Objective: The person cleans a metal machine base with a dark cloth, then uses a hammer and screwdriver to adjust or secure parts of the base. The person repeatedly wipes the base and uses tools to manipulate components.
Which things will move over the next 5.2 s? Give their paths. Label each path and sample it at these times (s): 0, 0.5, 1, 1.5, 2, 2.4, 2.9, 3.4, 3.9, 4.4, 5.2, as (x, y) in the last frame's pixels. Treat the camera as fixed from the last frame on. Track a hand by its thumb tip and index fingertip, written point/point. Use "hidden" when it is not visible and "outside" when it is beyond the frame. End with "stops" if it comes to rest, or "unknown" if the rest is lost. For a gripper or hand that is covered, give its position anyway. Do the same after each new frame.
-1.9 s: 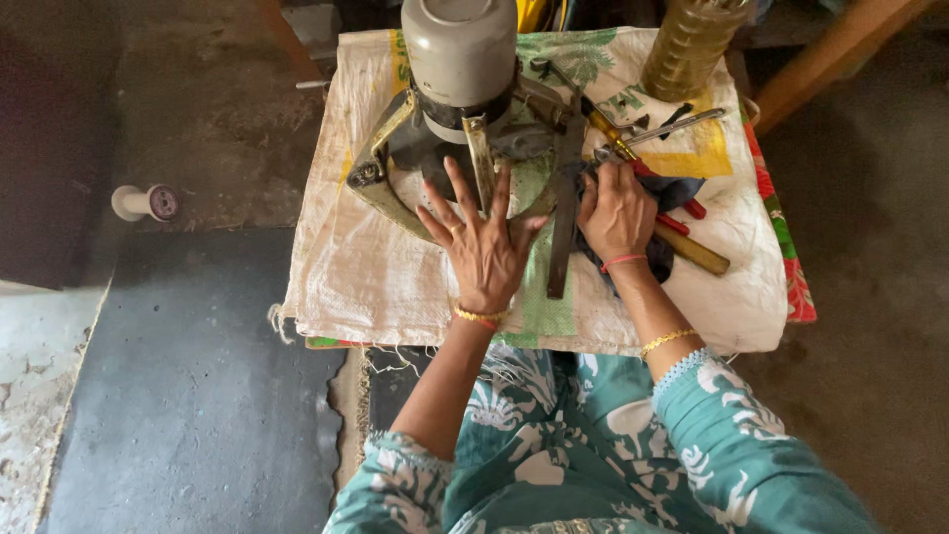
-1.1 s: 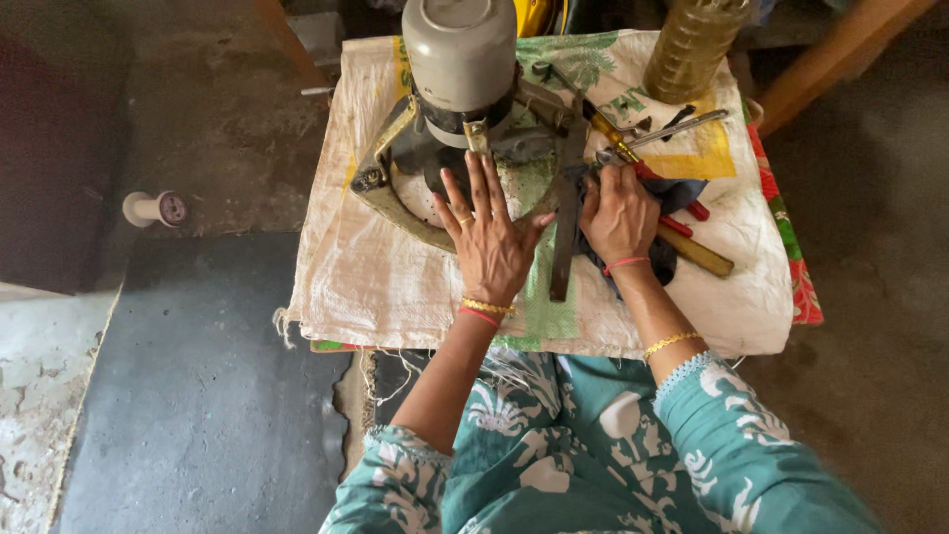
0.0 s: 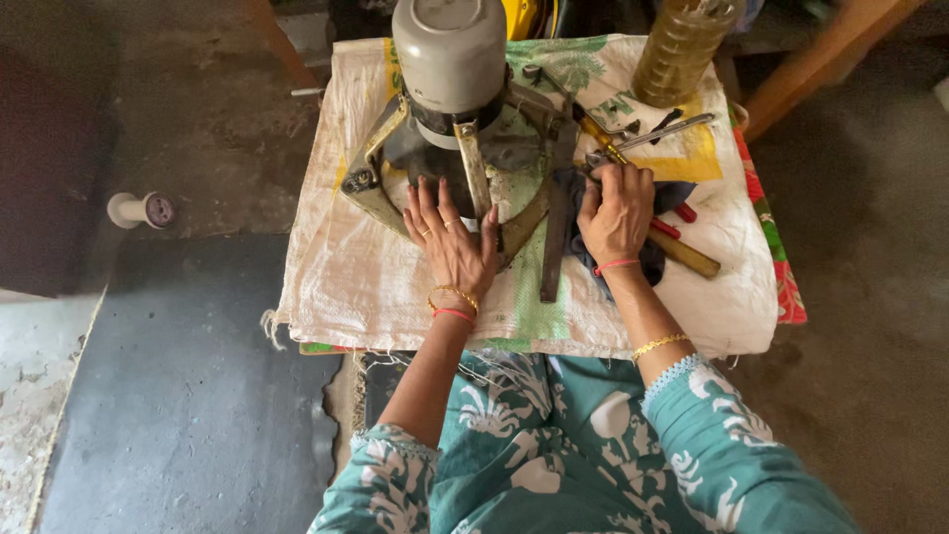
small rusty flat scraper: hidden (576, 169) (563, 175) (550, 182) (537, 188) (539, 191) (630, 151) (638, 151) (631, 149) (635, 150) hidden
left hand: (493, 213)/(445, 185) (438, 163)/(377, 149) (445, 158)/(379, 151) (424, 176)/(370, 164) (499, 174)/(526, 183) (513, 204)/(514, 165) (592, 170)/(581, 114) (607, 134)/(633, 101) (610, 149)/(608, 151) (609, 154)/(606, 151) (444, 185)/(405, 157)
right hand: (589, 183)/(598, 177) (590, 160)/(596, 150) (506, 194)/(509, 177) (539, 203)/(538, 196) (550, 195)/(559, 196) (547, 194)/(556, 194) (631, 166)/(624, 173) (636, 168)/(629, 173) (629, 165)/(626, 175) (632, 167)/(633, 167) (506, 198)/(487, 182)

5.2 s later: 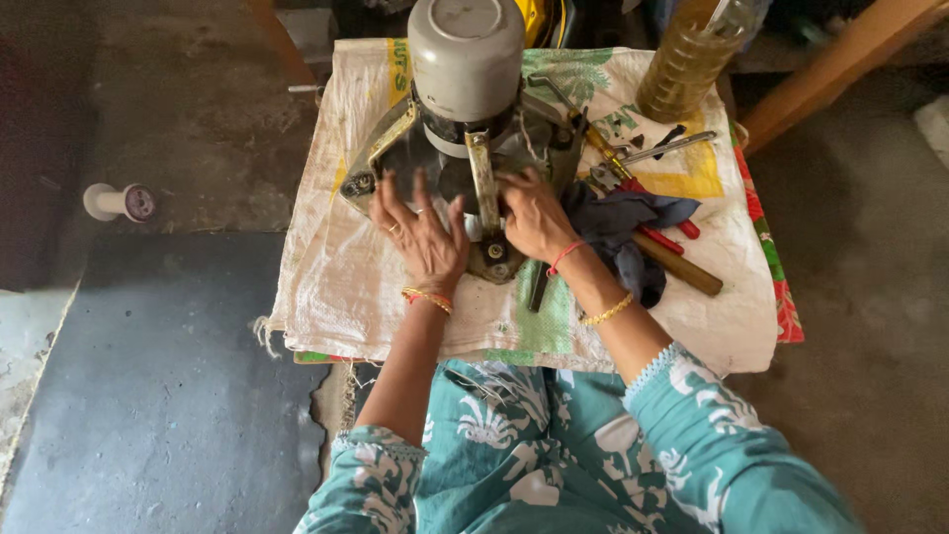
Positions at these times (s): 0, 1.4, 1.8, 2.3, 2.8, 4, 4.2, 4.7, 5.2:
dark blue cloth: (623, 231) (623, 231) (623, 231) (623, 231) (623, 231) (623, 231) (623, 231) (623, 231) (585, 230)
small rusty flat scraper: hidden hidden (506, 178) (506, 174) hidden hidden hidden (624, 192) hidden
left hand: (455, 196)/(418, 167) (464, 209)/(453, 175) (457, 210)/(447, 174) (457, 209)/(445, 173) (456, 207)/(446, 173) (454, 209)/(441, 171) (447, 207)/(438, 168) (471, 211)/(453, 176) (477, 211)/(461, 174)
right hand: (514, 210)/(496, 194) (524, 207)/(507, 188) (518, 204)/(508, 187) (518, 209)/(501, 184) (527, 220)/(509, 199) (517, 203)/(506, 189) (527, 240)/(523, 231) (630, 205)/(637, 182) (568, 232)/(578, 204)

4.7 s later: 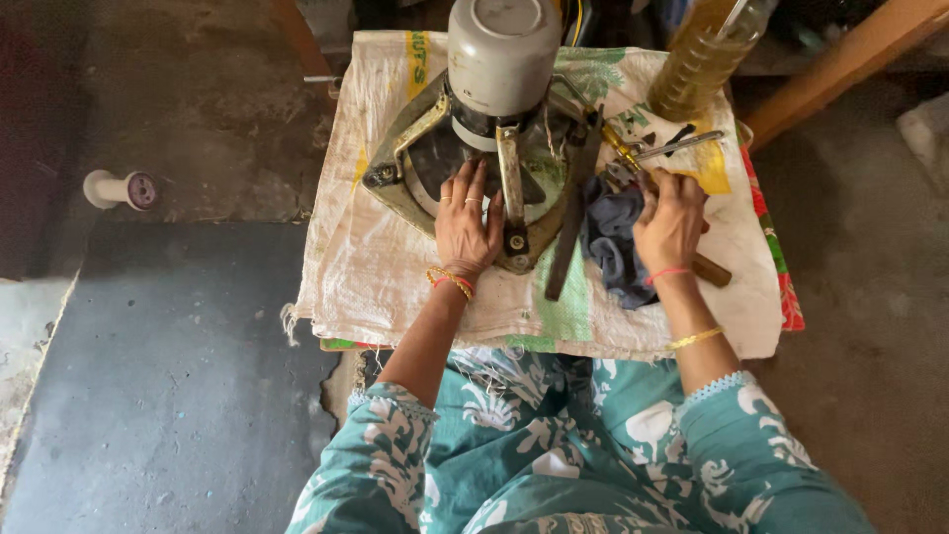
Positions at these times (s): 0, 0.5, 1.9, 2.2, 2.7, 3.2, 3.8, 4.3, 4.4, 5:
dark blue cloth: (612, 237) (622, 231) (523, 188) (524, 199) (543, 234) (549, 197) (543, 238) (543, 200) (546, 206) (567, 223)
small rusty flat scraper: (647, 181) hidden (717, 236) stops
left hand: (498, 196)/(481, 160) (504, 197)/(489, 159) (496, 215)/(490, 167) (503, 214)/(489, 163) (500, 200)/(489, 163) (499, 208)/(489, 162) (501, 199)/(490, 162) (495, 203)/(485, 160) (494, 202)/(486, 165) (479, 190)/(476, 161)
right hand: (652, 194)/(659, 171) (591, 220)/(601, 192) (511, 155)/(532, 165) (515, 178)/(534, 190) (537, 206)/(560, 208) (501, 164)/(512, 165) (529, 228)/(544, 225) (498, 154)/(517, 160) (502, 173)/(517, 178) (539, 217)/(563, 201)

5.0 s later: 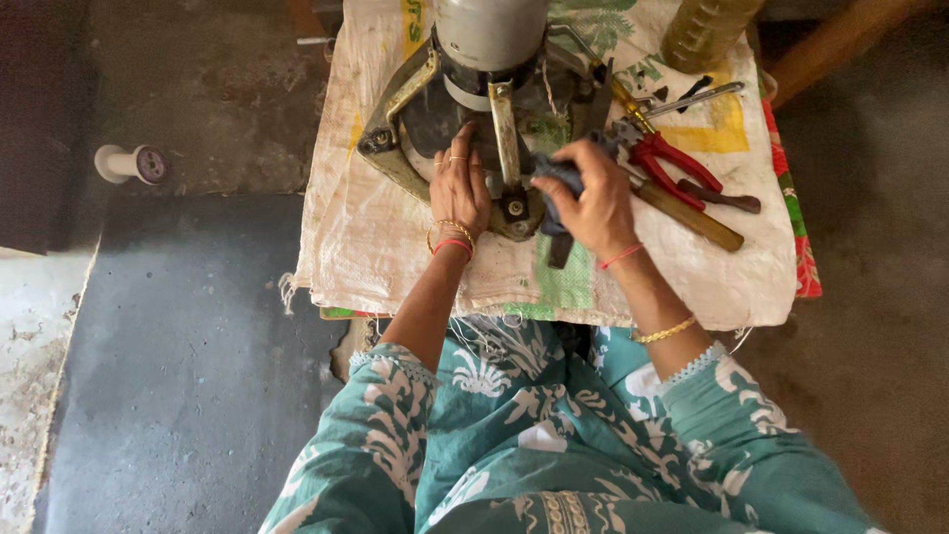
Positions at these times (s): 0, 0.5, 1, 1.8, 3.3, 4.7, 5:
dark blue cloth: (564, 185) (602, 149) (626, 188) stops
left hand: (472, 153)/(469, 121) (475, 153)/(467, 119) (478, 154)/(468, 121) stops
right hand: (535, 180)/(560, 161) (554, 175)/(558, 159) (514, 200)/(528, 179) (523, 191)/(533, 191) (656, 65)/(687, 51) (663, 77)/(683, 70) (660, 85)/(678, 78)

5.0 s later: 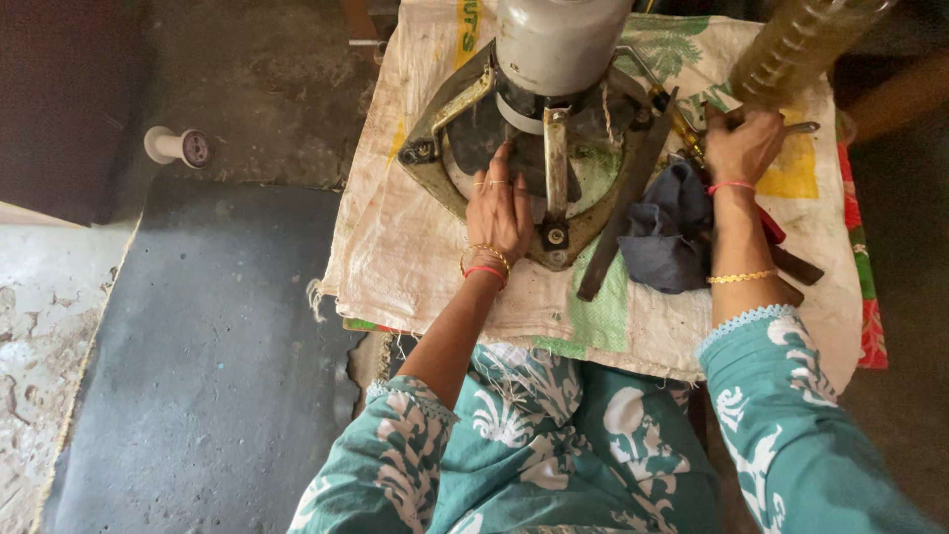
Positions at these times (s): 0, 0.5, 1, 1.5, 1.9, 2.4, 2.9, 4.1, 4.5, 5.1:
dark blue cloth: (666, 230) (666, 230) (666, 230) (666, 230) (674, 232) (686, 221) (690, 246) (732, 222) stops
long flat metal file: (627, 197) (627, 197) (627, 197) (627, 197) (627, 197) (630, 189) (705, 180) (719, 112) stops
left hand: (519, 180)/(504, 141) (524, 181)/(506, 141) (520, 177)/(505, 141) (523, 175)/(503, 140) (527, 173)/(502, 137) (523, 176)/(500, 139) (524, 178)/(502, 140) (515, 173)/(496, 137) (481, 154)/(448, 119) (476, 135)/(436, 97)
right hand: (713, 117)/(734, 111) (727, 116)/(744, 103) (724, 109)/(738, 119) (703, 97)/(720, 98) (651, 221)/(653, 203) (575, 252)/(610, 222) (706, 216)/(717, 184) (611, 160)/(613, 124) (615, 158)/(630, 118) (614, 163)/(630, 118)

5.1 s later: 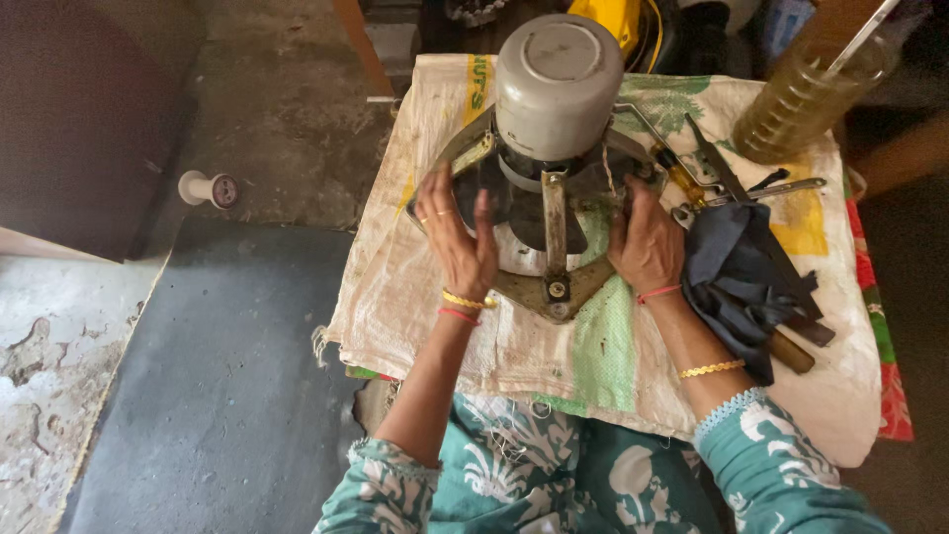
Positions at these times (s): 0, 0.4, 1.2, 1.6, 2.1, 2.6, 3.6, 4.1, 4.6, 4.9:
left hand: (480, 193)/(442, 160) (571, 223)/(536, 176) (570, 225)/(540, 179) (573, 226)/(534, 175) (582, 221)/(531, 169) (576, 227)/(532, 175) (572, 238)/(544, 193) (561, 206)/(532, 193) (570, 191)/(537, 204) (589, 259)/(544, 215)

